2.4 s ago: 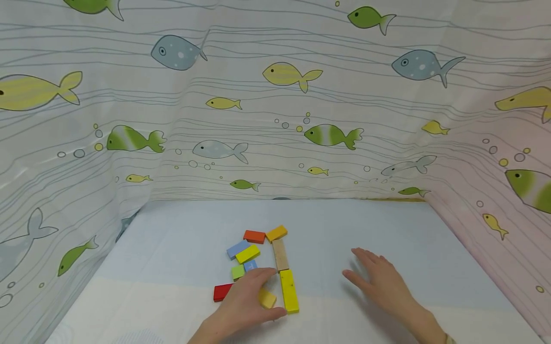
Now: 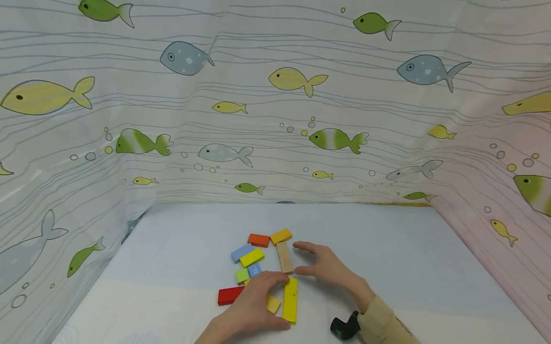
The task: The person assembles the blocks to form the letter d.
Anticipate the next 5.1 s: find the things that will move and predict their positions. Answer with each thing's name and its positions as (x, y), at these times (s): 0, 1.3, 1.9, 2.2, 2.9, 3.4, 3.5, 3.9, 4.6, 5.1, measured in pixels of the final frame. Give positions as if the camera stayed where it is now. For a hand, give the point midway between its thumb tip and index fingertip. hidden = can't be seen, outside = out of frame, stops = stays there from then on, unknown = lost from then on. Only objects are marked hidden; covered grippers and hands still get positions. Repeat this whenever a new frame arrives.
long yellow block: (290, 300) (290, 301) (290, 301) (290, 301) (300, 303) (314, 305) (317, 305) (329, 310) (350, 308) (365, 313)
long natural wood block: (285, 257) (284, 257) (290, 258) (295, 258) (314, 257) (325, 257) (328, 257) (338, 257) (351, 256) (363, 260)
left hand: (286, 303) (284, 302) (284, 303) (284, 303) (294, 304) (309, 305) (311, 305) (324, 309) (344, 310) (360, 313)
right hand: (288, 259) (279, 258) (285, 259) (290, 259) (310, 258) (321, 258) unknown

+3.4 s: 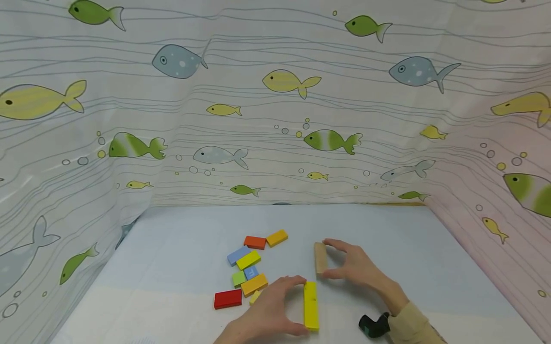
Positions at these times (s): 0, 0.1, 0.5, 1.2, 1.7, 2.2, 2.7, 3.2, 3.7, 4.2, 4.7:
long yellow block: (311, 306) (313, 306) (325, 310) (346, 308) (361, 312) (364, 312) (364, 309) (365, 306) stops
long natural wood block: (321, 258) (324, 258) (334, 257) (347, 257) (358, 260) (360, 262) (357, 262) stops
left hand: (306, 305) (308, 306) (321, 310) (340, 310) (356, 313) (359, 313) (359, 311) (360, 309) stops

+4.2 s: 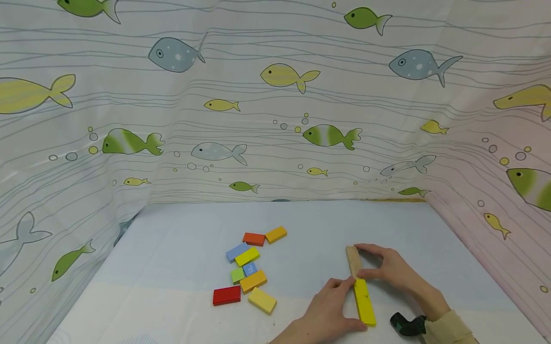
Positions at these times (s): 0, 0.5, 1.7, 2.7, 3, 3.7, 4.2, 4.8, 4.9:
left hand: (360, 304) (360, 303) (356, 300) (352, 298) (336, 285) (281, 264) (242, 254) (223, 254) (222, 255)
right hand: (351, 260) (349, 259) (353, 266) (354, 279) stops

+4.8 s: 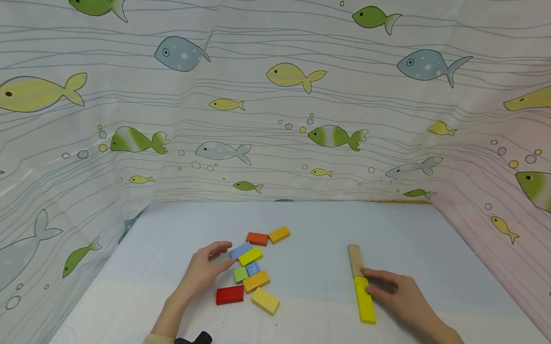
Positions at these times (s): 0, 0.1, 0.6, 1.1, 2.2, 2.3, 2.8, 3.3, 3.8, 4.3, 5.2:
light blue rectangular block: (240, 250) (240, 250) (241, 251) (239, 254) (240, 254) (239, 255) (236, 250) (240, 247) (245, 250) (254, 247) (295, 246)
left hand: (227, 254) (226, 255) (228, 255) (232, 257) (233, 255) (232, 255) (229, 250) (233, 246) (239, 249) (248, 246) (288, 245)

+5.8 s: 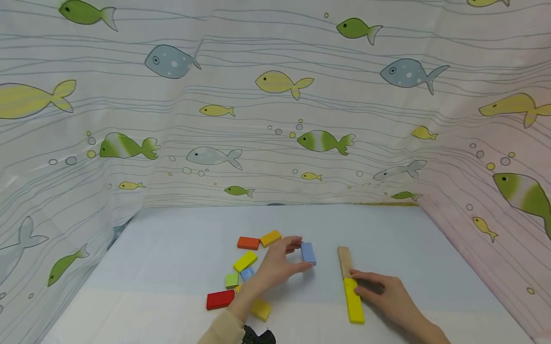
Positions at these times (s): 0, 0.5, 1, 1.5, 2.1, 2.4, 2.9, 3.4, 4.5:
light blue rectangular block: (308, 253) (327, 255) (330, 251) (328, 246) (329, 238) (331, 237) (334, 237) (336, 238) (339, 238)
left hand: (303, 252) (321, 254) (325, 251) (323, 246) (322, 239) (324, 238) (328, 237) stops

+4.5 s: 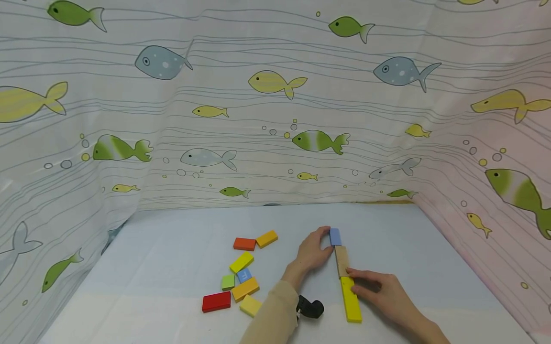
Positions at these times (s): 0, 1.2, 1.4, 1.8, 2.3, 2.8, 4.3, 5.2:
left hand: (326, 238) (327, 245) (328, 249) (330, 255) (327, 266) (323, 272) (236, 284) (210, 299)

